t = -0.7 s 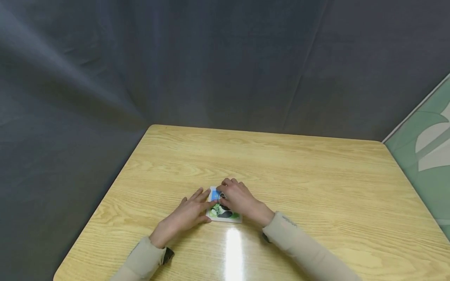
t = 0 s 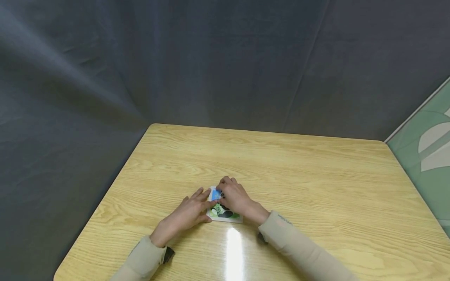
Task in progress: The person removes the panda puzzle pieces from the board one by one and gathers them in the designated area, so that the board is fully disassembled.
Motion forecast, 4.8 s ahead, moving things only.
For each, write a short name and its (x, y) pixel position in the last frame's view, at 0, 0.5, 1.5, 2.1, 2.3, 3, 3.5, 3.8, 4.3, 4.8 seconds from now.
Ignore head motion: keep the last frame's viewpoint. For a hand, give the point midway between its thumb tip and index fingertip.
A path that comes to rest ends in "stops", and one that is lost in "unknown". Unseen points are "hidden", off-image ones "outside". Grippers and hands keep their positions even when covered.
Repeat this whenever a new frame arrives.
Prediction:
blue sky corner puzzle piece: (217, 194) (217, 194) (216, 194) (216, 193) (216, 193) (221, 185) (248, 178) stops
right hand: (222, 195) (222, 197) (223, 196) (222, 194) (221, 194) (227, 185) (254, 179) stops

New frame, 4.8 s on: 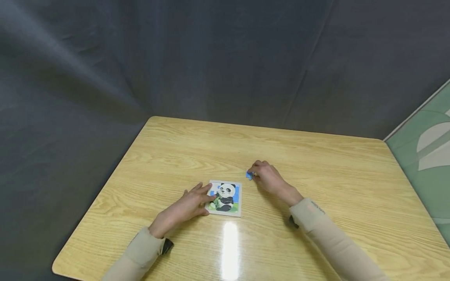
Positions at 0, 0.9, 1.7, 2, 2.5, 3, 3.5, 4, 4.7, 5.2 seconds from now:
right hand: (255, 176) (255, 176) (233, 185) (230, 192) (230, 191) (230, 190) (230, 190) (230, 189) (230, 188) (237, 184)

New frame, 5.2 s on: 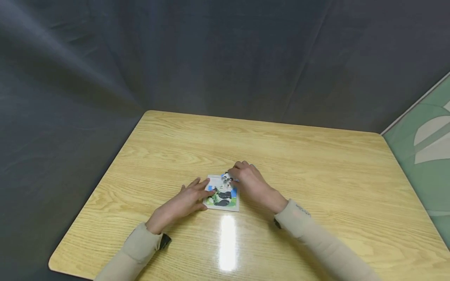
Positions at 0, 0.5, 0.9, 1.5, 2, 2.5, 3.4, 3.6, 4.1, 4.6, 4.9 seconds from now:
panda forehead puzzle piece: (226, 177) (256, 167) (270, 167) (278, 169) stops
right hand: (235, 179) (263, 169) (279, 169) (287, 173) (287, 172) (287, 173) (257, 179) (246, 183) (238, 186) stops

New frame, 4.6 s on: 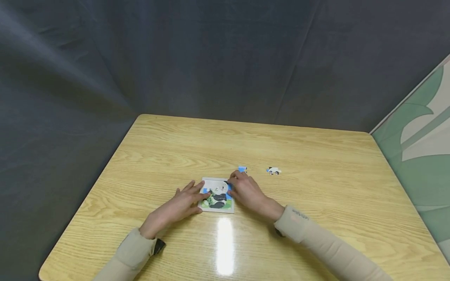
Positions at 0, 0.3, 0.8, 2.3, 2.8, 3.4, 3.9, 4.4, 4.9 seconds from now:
panda ear and sky corner puzzle piece: (228, 186) (228, 186) (228, 185) (241, 176) (265, 169) (288, 169) (298, 171) stops
right hand: (232, 188) (232, 188) (233, 188) (247, 176) (272, 169) (295, 171) (305, 171) (309, 172) (305, 175)

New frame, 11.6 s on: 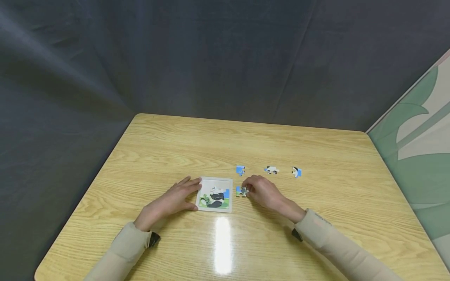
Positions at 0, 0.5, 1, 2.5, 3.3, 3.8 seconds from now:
right hand: (251, 191) (250, 191) (250, 191) (220, 193) stops

